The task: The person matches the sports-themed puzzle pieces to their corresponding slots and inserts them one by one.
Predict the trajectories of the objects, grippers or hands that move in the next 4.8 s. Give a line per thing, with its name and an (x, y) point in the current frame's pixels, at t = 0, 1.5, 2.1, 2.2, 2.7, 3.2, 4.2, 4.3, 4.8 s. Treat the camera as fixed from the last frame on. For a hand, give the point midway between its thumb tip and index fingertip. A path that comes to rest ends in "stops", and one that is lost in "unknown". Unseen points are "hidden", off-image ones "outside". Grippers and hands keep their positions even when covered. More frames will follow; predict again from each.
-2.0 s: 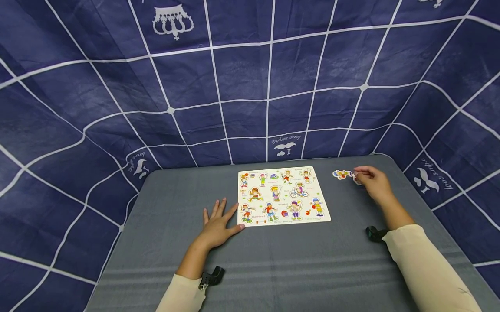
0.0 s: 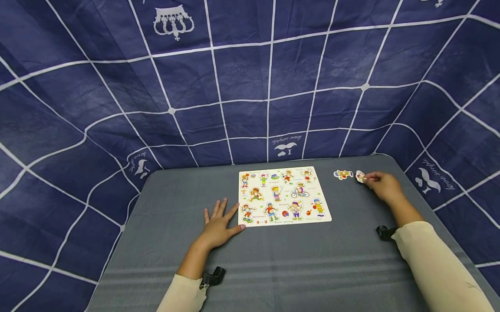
puzzle piece of a child in pink: (362, 177) (342, 173) (329, 172) (327, 171) (319, 172) (308, 171) (284, 172) (283, 171) (274, 173)
right hand: (366, 180) (343, 173) (329, 172) (327, 172) (317, 172) (306, 171) (282, 172) (280, 172) (270, 175)

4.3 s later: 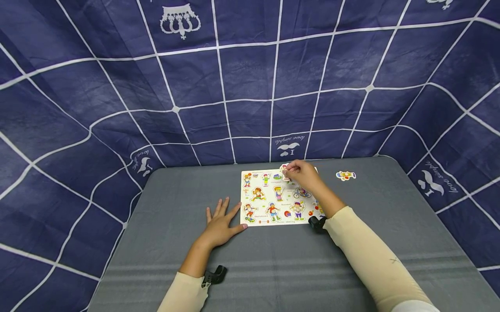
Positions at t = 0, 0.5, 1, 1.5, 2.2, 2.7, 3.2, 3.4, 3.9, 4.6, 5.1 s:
puzzle piece of a child in pink: (286, 172) (277, 173) (270, 176) (268, 178) stops
right hand: (284, 172) (273, 175) (266, 176) (264, 179) (263, 180) (263, 181) (263, 180) (264, 179) (268, 170) (288, 163) (304, 163)

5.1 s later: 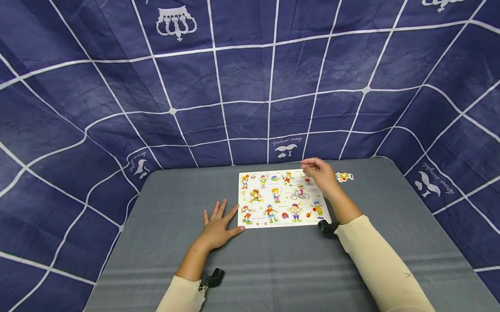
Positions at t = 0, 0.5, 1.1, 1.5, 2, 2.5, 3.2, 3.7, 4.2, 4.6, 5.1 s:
puzzle piece of a child in yellow with a blue cap: (344, 177) (344, 177) (344, 177) (344, 177) (344, 177) (343, 176) (344, 175) (344, 178) (341, 182) (336, 186) (328, 193)
right hand: (301, 164) (318, 167) (335, 169) (341, 171) (343, 175) (344, 176) (346, 177) (345, 178) (342, 181) (336, 186) (329, 194)

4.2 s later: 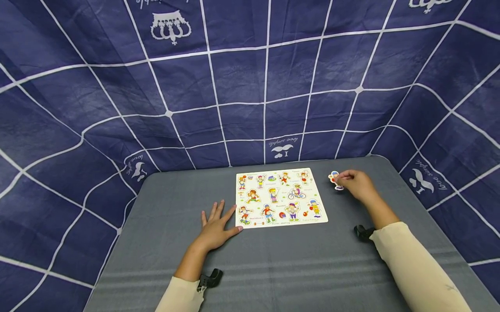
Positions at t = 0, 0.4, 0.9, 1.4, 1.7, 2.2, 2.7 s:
puzzle piece of a child in yellow with a blue cap: (336, 180) (331, 184) (324, 192) (318, 200) (316, 206) stops
right hand: (337, 180) (332, 185) (325, 193) (318, 201) (315, 206) stops

